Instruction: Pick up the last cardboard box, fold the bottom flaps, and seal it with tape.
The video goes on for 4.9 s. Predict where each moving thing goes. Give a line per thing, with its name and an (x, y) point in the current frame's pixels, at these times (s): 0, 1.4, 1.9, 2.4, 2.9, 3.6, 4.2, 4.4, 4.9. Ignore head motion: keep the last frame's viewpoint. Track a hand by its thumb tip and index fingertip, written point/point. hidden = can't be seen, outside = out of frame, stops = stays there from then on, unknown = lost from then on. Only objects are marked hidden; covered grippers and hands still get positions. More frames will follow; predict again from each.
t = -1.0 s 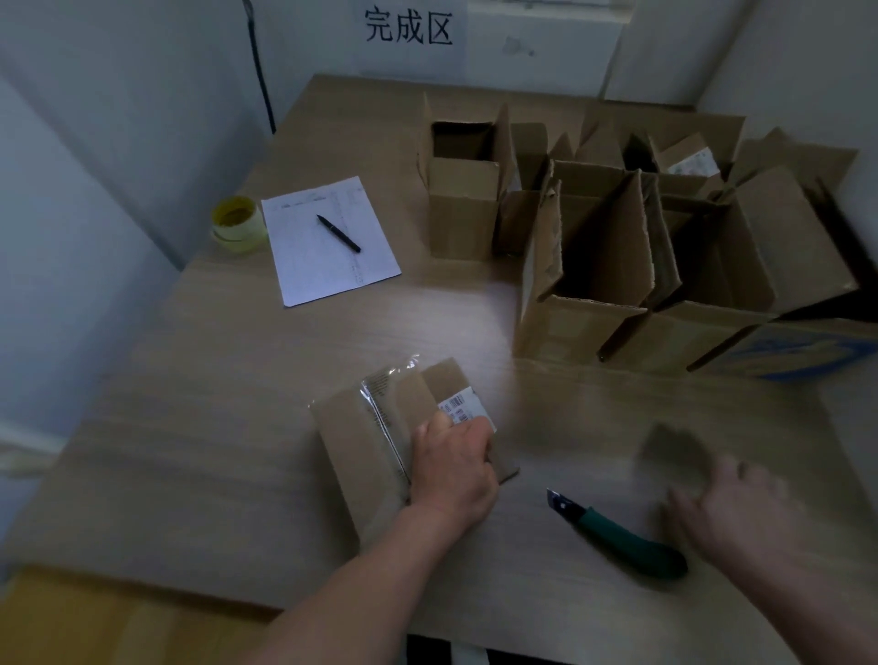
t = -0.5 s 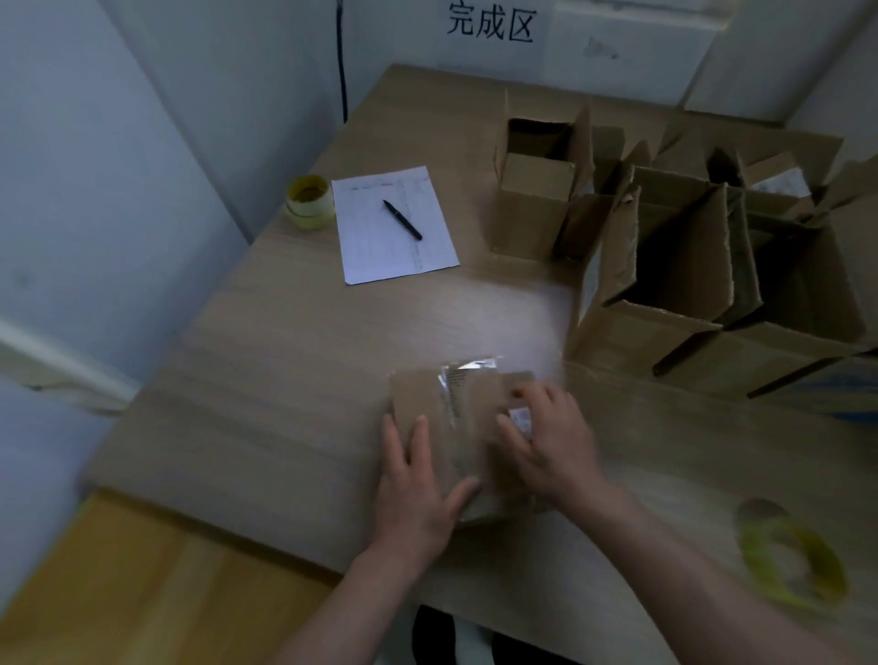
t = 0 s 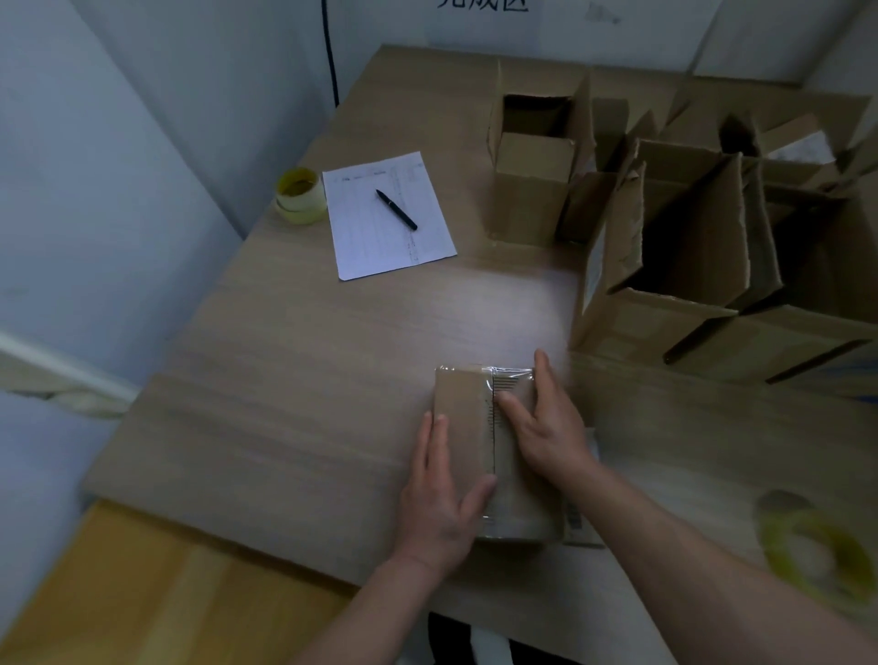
small taped cardboard box with white label: (497, 452) (491, 454) (486, 452) (482, 456) (488, 457) (487, 452) (483, 453) (453, 470) (478, 410)
left hand: (491, 473)/(438, 412) (455, 370)/(431, 355) (449, 495)/(446, 456) (480, 464)/(433, 417) (457, 454)/(428, 410) (462, 448)/(418, 410) (364, 373)/(382, 395) (460, 491)/(405, 419) (434, 427)/(423, 416)
right hand: (501, 390)/(540, 348) (517, 355)/(520, 379) (510, 453)/(548, 397) (517, 478)/(515, 445) (455, 360)/(472, 368) (527, 476)/(541, 432) (609, 389)/(525, 387) (498, 440)/(490, 431) (548, 382)/(532, 390)

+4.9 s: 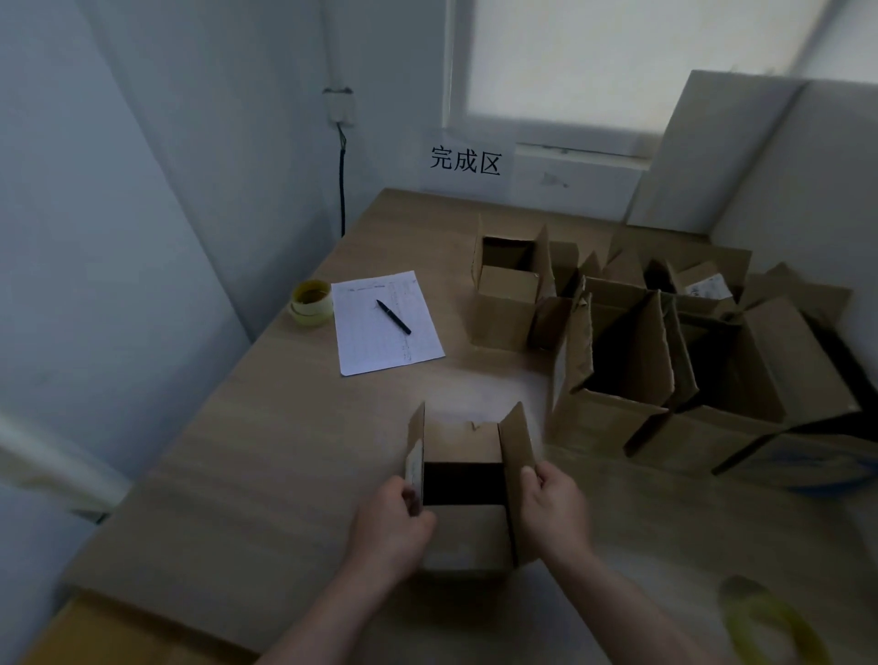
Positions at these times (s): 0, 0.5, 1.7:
small taped cardboard box with white label: (466, 494) (497, 385) (524, 365)
left hand: (428, 510)/(418, 499) (466, 385)/(471, 378) (496, 369)/(486, 337)
right hand: (526, 468)/(513, 476) (520, 404)/(519, 382) (519, 379)/(552, 355)

